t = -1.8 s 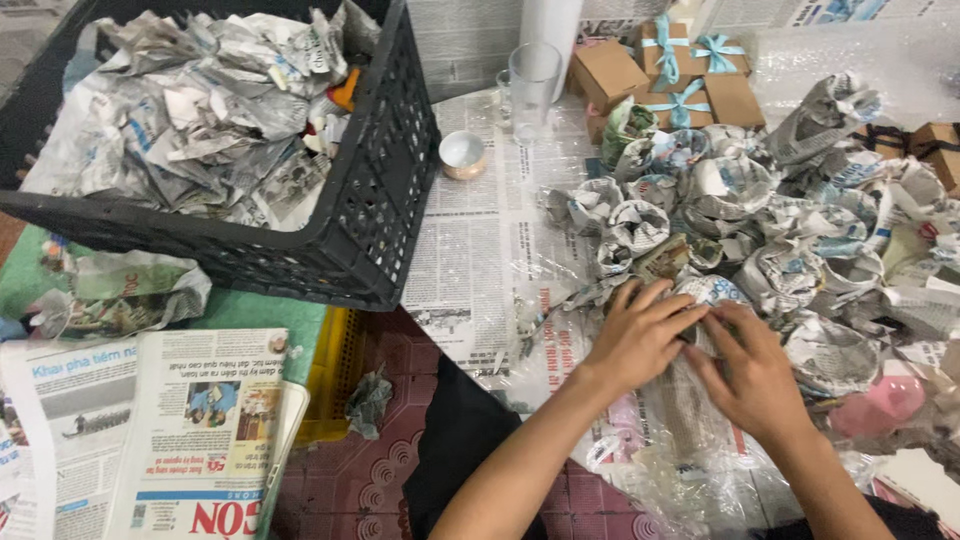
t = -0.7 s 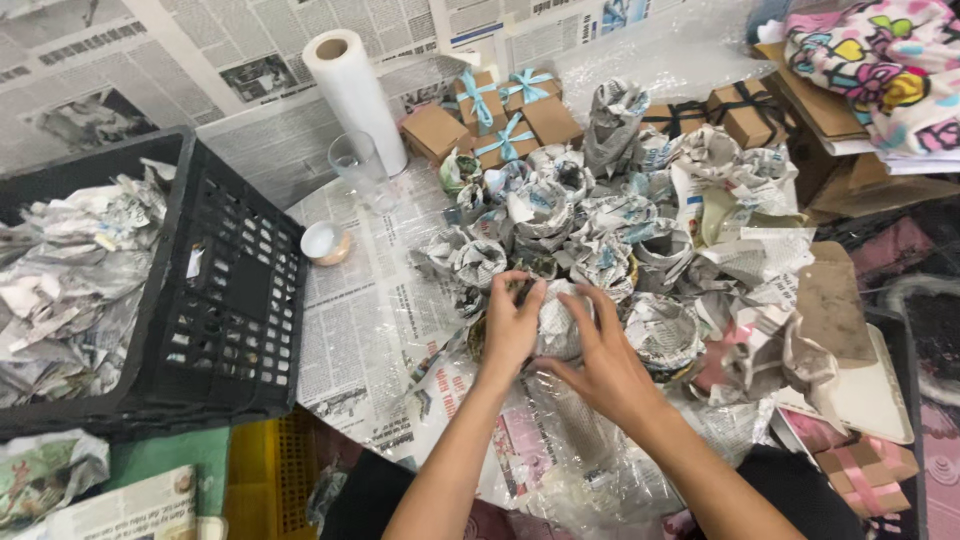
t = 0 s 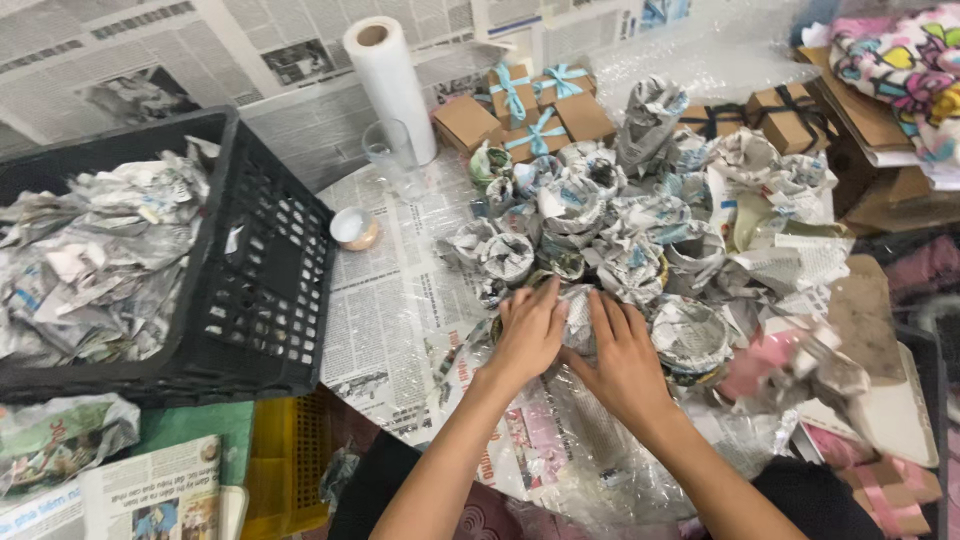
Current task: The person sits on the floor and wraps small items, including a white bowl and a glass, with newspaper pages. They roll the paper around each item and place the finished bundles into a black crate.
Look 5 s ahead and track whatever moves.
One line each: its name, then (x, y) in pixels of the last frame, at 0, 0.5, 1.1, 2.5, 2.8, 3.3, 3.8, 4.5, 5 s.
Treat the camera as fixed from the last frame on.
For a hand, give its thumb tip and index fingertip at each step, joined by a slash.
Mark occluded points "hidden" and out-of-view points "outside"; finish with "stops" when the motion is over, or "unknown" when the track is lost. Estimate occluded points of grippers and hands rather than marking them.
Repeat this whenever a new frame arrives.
newspaper sheet with blue headline: (165, 297) (165, 297) (139, 313) (61, 275) (176, 297) (453, 372) (526, 433) (545, 440) (514, 405)
left hand: (564, 303)/(556, 277) (315, 367)/(318, 351) (78, 315)/(88, 294) (43, 288)/(7, 255) (123, 284)/(119, 243) (447, 352)/(420, 290) (515, 403)/(516, 368) (490, 391)/(514, 383) (472, 401)/(479, 399)
right hand: (568, 353)/(599, 292) (372, 382)/(364, 334) (200, 288)/(173, 283) (60, 227)/(42, 209) (191, 218)/(171, 197) (471, 307)/(454, 293) (517, 464)/(524, 385) (605, 509)/(550, 394) (570, 385)/(566, 371)

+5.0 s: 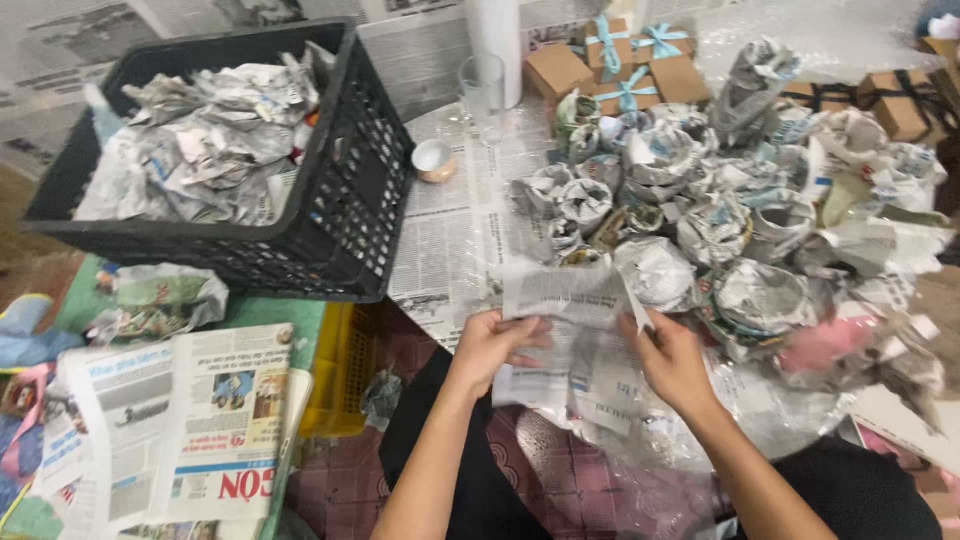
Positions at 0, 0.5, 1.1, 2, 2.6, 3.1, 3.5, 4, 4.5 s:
small white bowl: (434, 160) (434, 160) (435, 145) (473, 251) (598, 370) (609, 386) (613, 388) hidden hidden
newspaper sheet with blue headline: (570, 337) (484, 296) (446, 232) (465, 298) (571, 379) (580, 387) (593, 394) (618, 404) (623, 412)
left hand: (535, 323)/(539, 325) (452, 277)/(456, 278) (422, 240)/(377, 206) (444, 306)/(426, 279) (599, 430)/(570, 402) (581, 423)/(575, 410) (556, 398)/(545, 378) (618, 423)/(617, 407) (604, 468)/(603, 405)
right hand: (628, 330)/(624, 319) (505, 250)/(522, 230) (433, 172)/(438, 128) (461, 281)/(475, 268) (594, 415)/(606, 398) (609, 430)/(617, 413) (612, 431)/(626, 414) (621, 429)/(640, 380) (629, 437)/(633, 375)

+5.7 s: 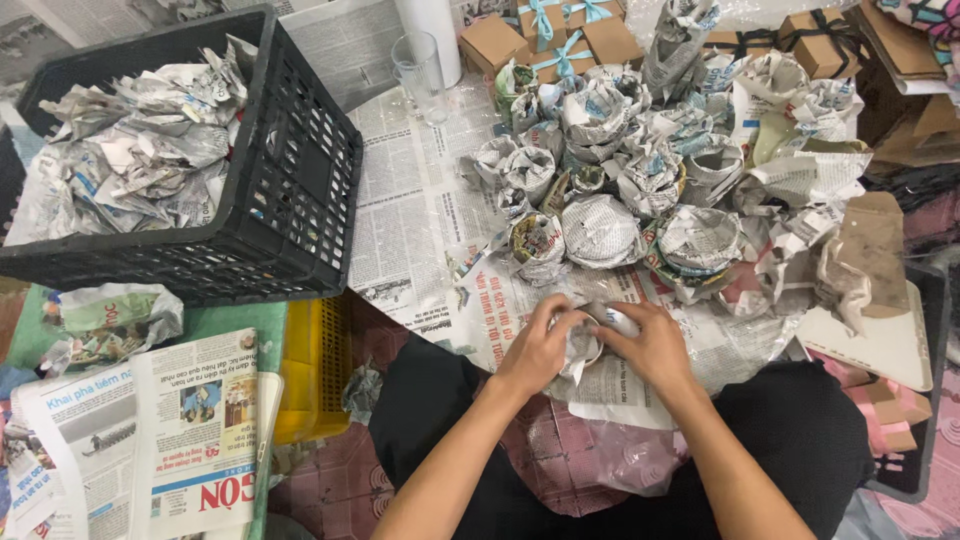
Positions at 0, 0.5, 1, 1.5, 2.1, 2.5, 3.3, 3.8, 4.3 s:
newspaper sheet with blue headline: (588, 357) (584, 349) (585, 354) (581, 353) (583, 358) (570, 342) (583, 364) (575, 357) (576, 352)
left hand: (560, 333)/(580, 312) (565, 324)/(555, 298) (560, 331)/(572, 326) (561, 330)/(562, 296) (557, 331)/(567, 311) (562, 333)/(578, 312) (564, 330)/(576, 312) (562, 332)/(572, 314) (559, 332)/(568, 314)
right hand: (594, 332)/(610, 304) (594, 334)/(606, 320) (593, 331)/(603, 319) (587, 330)/(594, 313) (585, 327)/(584, 318) (574, 362)/(572, 338) (612, 374)/(594, 341) (601, 397)/(605, 373) (602, 454)/(582, 428)

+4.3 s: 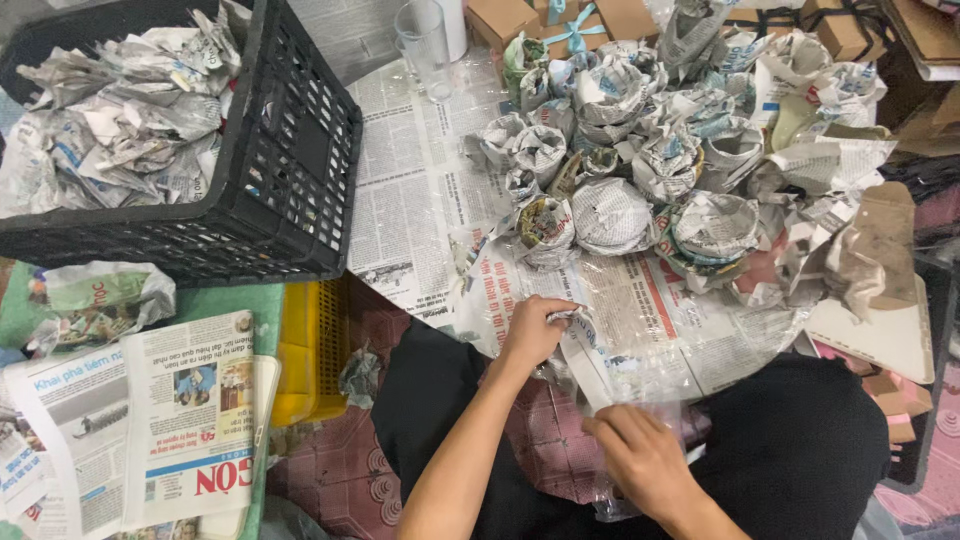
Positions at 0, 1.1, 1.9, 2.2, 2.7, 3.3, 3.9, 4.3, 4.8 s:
newspaper sheet with blue headline: (582, 342) (566, 359) (568, 349) (578, 346) (572, 344) (574, 346) (580, 344) (579, 342) (570, 363)
left hand: (565, 322)/(575, 303) (568, 330)/(580, 310) (567, 326)/(558, 311) (573, 321)/(570, 311) (580, 387)/(574, 310) (584, 383)/(590, 307) (560, 376)/(564, 353) (592, 379)/(573, 350) (555, 326)/(560, 343)
right hand: (610, 448)/(590, 423) (596, 396)/(565, 357) (565, 371)/(572, 357) (575, 344)/(576, 348) (576, 356)/(587, 351) (587, 369)/(589, 348) (580, 385)/(586, 355) (574, 363)/(595, 349) (572, 339)/(581, 357)

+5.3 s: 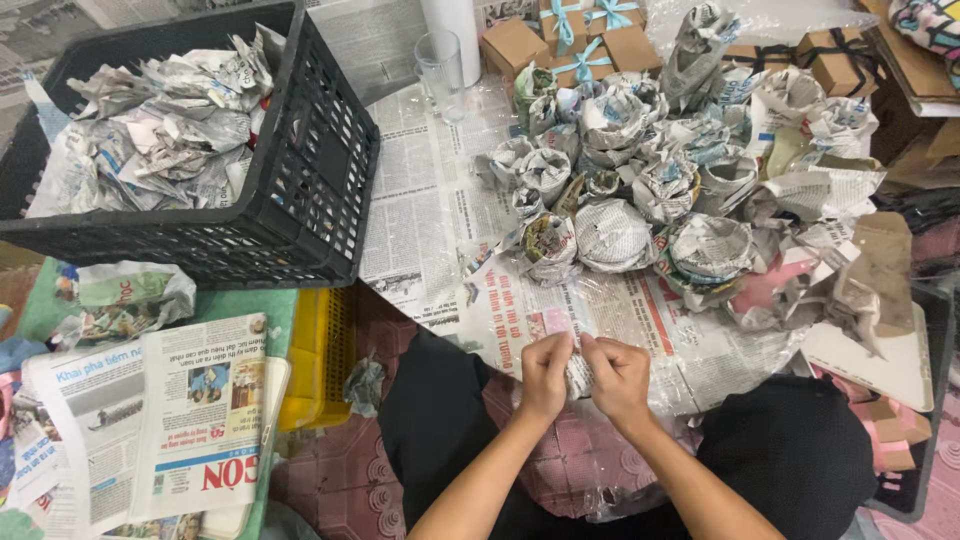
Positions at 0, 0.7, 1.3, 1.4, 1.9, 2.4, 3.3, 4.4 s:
newspaper sheet with blue headline: (578, 372) (583, 384) (590, 389) (588, 387) (584, 392) (603, 388) (610, 377) (581, 261)
left hand: (567, 336)/(560, 363) (552, 344)/(555, 378) (577, 346)/(577, 369) (567, 346)/(564, 373) (566, 348)/(569, 377) (579, 345)/(586, 370) (599, 328)/(591, 362) (546, 254)/(584, 260)
right hand: (585, 340)/(594, 363) (612, 352)/(588, 372) (590, 345)/(594, 372) (614, 359)/(595, 360) (597, 370)/(598, 378) (628, 364)/(641, 389) (610, 358)/(620, 367) (581, 295)/(593, 268)

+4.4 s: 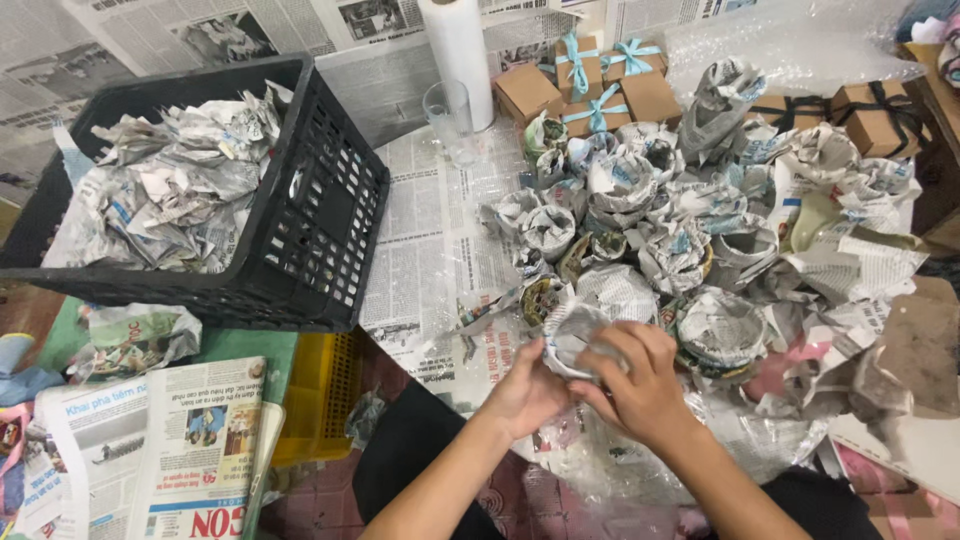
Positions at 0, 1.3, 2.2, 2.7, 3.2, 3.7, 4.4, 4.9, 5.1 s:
newspaper sheet with blue headline: (576, 341) (516, 193) (509, 187) stops
newspaper sheet with red masthead: hidden (246, 230) (246, 230) (230, 237) (201, 217) (217, 185) (462, 273) (535, 374) (540, 387)
left hand: (538, 332)/(582, 333) (528, 212)/(498, 167) (154, 194)/(148, 171) (156, 203)/(155, 177) (177, 199)/(141, 165) (178, 227)/(184, 205) (401, 273)/(409, 245) (511, 352)/(509, 336) (520, 365)/(507, 355)
right hand: (570, 386)/(584, 359) (557, 360)/(552, 329) (214, 202)/(186, 177) (251, 234)/(253, 200) (201, 204)/(193, 180) (225, 152)/(238, 149) (496, 206)/(497, 198) (575, 352)/(594, 317) (566, 364)/(565, 340)

